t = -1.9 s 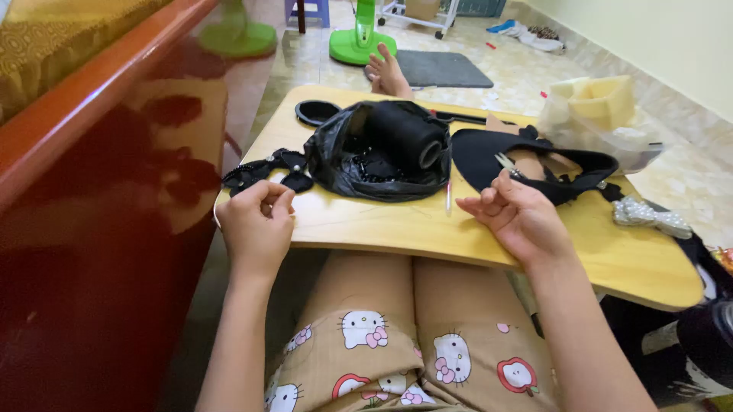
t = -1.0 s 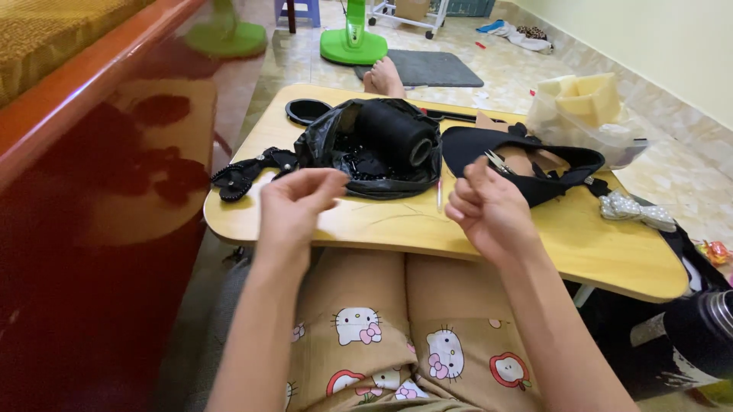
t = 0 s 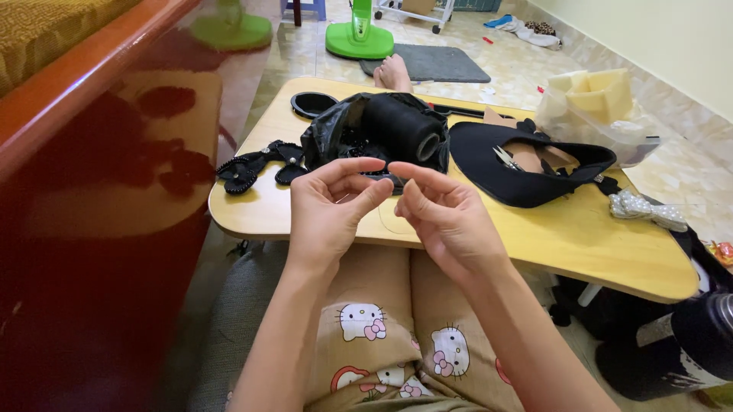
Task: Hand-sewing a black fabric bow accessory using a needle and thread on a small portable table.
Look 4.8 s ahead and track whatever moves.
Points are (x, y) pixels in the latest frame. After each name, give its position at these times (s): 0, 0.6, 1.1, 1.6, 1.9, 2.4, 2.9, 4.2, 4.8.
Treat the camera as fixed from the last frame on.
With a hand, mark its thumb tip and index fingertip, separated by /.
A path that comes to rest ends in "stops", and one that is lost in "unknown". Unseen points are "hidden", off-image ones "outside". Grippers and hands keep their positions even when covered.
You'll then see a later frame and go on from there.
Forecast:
sewing needle with black thread: (393, 195) (399, 197) (399, 191) (392, 213) (406, 203) (412, 197) (425, 190) (411, 203) (423, 191)
left hand: (396, 186)/(380, 161) (407, 197)/(394, 178) (390, 198)/(395, 195) (378, 180)/(384, 188) (395, 201)/(398, 206) (392, 189)/(397, 189) (372, 178)/(384, 177) (401, 192)/(383, 159) (398, 192)/(392, 196)
right hand: (404, 188)/(397, 164) (398, 184)/(402, 175) (409, 182)/(410, 190) (402, 199)/(404, 205) (413, 189)/(414, 191) (430, 179)/(428, 187) (446, 169)/(447, 182) (418, 192)/(419, 189) (449, 172)/(447, 169)

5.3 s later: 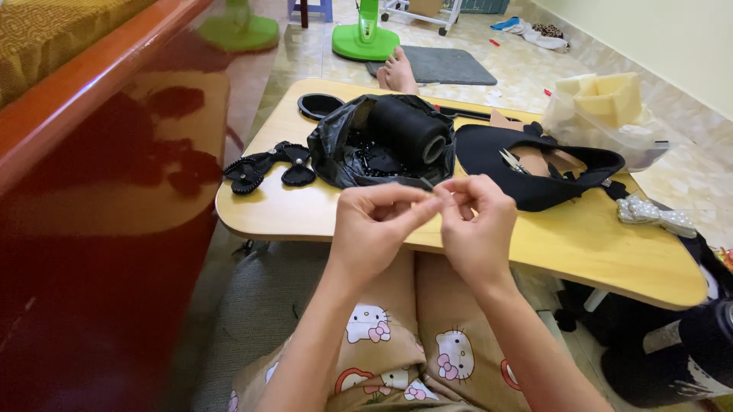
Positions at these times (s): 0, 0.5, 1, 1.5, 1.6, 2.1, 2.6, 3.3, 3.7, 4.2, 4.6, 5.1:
sewing needle with black thread: (434, 192) (421, 204) (415, 196) (428, 199) (442, 196) (454, 205) (468, 212) (442, 222) (423, 199) (419, 195) (403, 198) (413, 194)
left hand: (437, 208)/(433, 200) (405, 186)/(407, 178) (406, 193)/(408, 197) (410, 203)/(411, 202) (430, 206)/(432, 198) (389, 191)/(402, 187) (410, 199)/(415, 211) (399, 204)/(397, 198) (422, 196)/(413, 181) (418, 193)/(416, 191) (400, 187)/(403, 193) (416, 189)/(417, 192)
right hand: (437, 190)/(437, 191) (428, 187)/(430, 187) (427, 186)/(422, 199) (442, 181)/(444, 177) (449, 174)/(453, 170) (516, 161)/(528, 162) (549, 157)/(546, 157) (508, 158)/(517, 159) (424, 190)/(424, 188) (422, 193)/(416, 193) (416, 198)/(406, 193) (420, 192)/(416, 191)

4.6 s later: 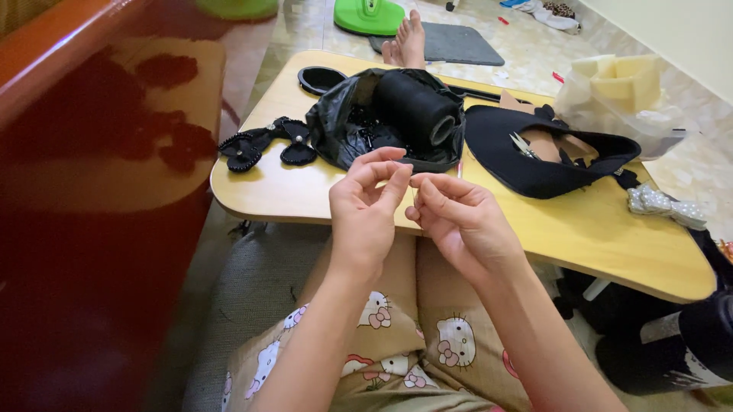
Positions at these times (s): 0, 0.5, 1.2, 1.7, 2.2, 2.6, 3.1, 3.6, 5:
sewing needle with black thread: (411, 181) (422, 178) (450, 194) (460, 192) (447, 189) (443, 192) (419, 191) (417, 196) (420, 198)
left hand: (409, 169)/(412, 176) (425, 172)/(425, 175) (390, 220)/(389, 221) (317, 220)/(323, 221) (297, 189)/(295, 188) (295, 188)/(290, 192) (297, 186)/(290, 185) stops
right hand: (425, 182)/(414, 176) (429, 175)/(424, 174) (573, 121)/(564, 128) (636, 138)/(646, 134) (637, 145)/(626, 154) (632, 147)/(623, 153) (528, 167)/(523, 169) (521, 168)/(517, 168) (535, 167)/(532, 169)

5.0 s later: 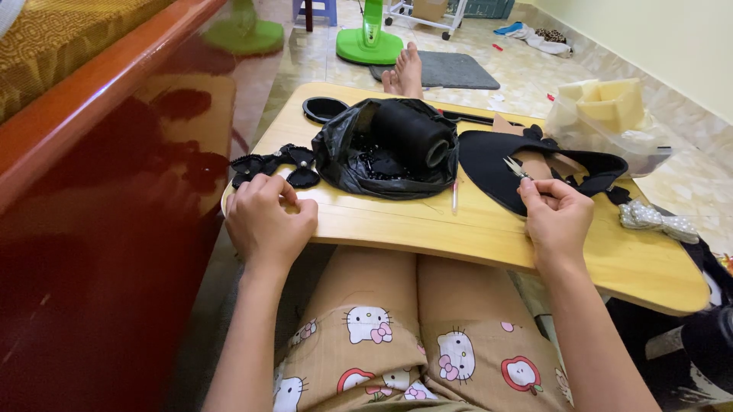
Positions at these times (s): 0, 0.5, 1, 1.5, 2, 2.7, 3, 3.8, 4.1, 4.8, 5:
right hand: (528, 182)/(526, 184) (525, 184)/(523, 187) (526, 183)/(523, 186) (527, 183)/(523, 186) (526, 182)/(523, 185) (535, 181)/(532, 184) (536, 179)/(533, 185) (533, 181)/(530, 185) (535, 181)/(531, 185) (538, 180)/(533, 192) (543, 178)/(536, 190)

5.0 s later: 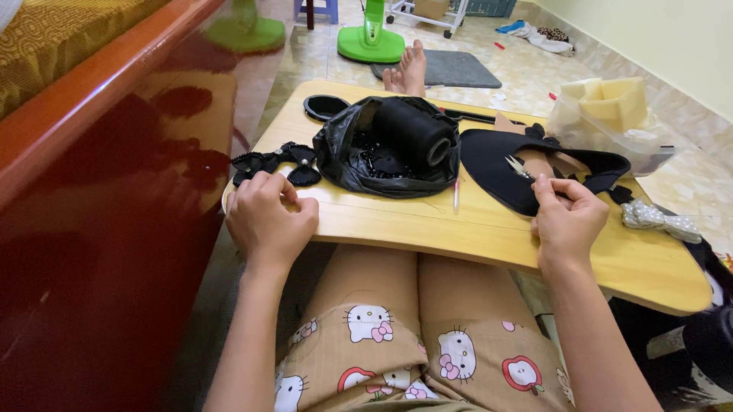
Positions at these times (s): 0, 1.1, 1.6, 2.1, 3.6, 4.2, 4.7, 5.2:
sewing needle with black thread: (424, 214) (401, 210) (413, 207) (413, 212) (413, 214) (412, 212) (431, 197) (426, 204)
left hand: (300, 197)/(291, 208) (402, 213)/(394, 219) (341, 185)/(341, 187) (337, 192)/(338, 194) (336, 196)/(337, 199) (337, 196)/(338, 200) (320, 179)/(316, 191) (315, 177)/(310, 195)
right hand: (546, 176)/(539, 188) (405, 208)/(399, 212) (492, 176)/(496, 183) (483, 188)/(489, 190) (479, 193)/(485, 194) (483, 191)/(487, 193) (553, 185)/(553, 197) (533, 196)/(533, 208)

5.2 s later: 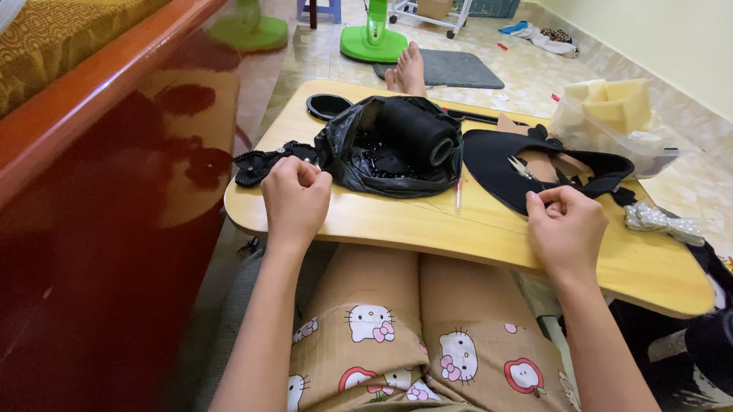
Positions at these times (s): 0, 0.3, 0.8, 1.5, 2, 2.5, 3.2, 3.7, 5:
sewing needle with black thread: (428, 204) (428, 204) (428, 204) (429, 205) (430, 206) (429, 204) (434, 204) (439, 224) (444, 197)
left hand: (318, 177)/(312, 195) (320, 177)/(314, 196) (321, 177)/(315, 194) (320, 177)/(315, 194) (321, 178)/(316, 195) (322, 177)/(316, 195) (323, 180)/(319, 197) (340, 179)/(336, 188) (434, 193)/(431, 183)
right hand: (536, 197)/(536, 209) (536, 197)/(538, 210) (535, 198)/(538, 211) (537, 198)/(539, 211) (535, 199)/(538, 211) (536, 199)/(538, 212) (546, 197)/(546, 209) (534, 187)/(537, 199) (459, 187)/(451, 184)

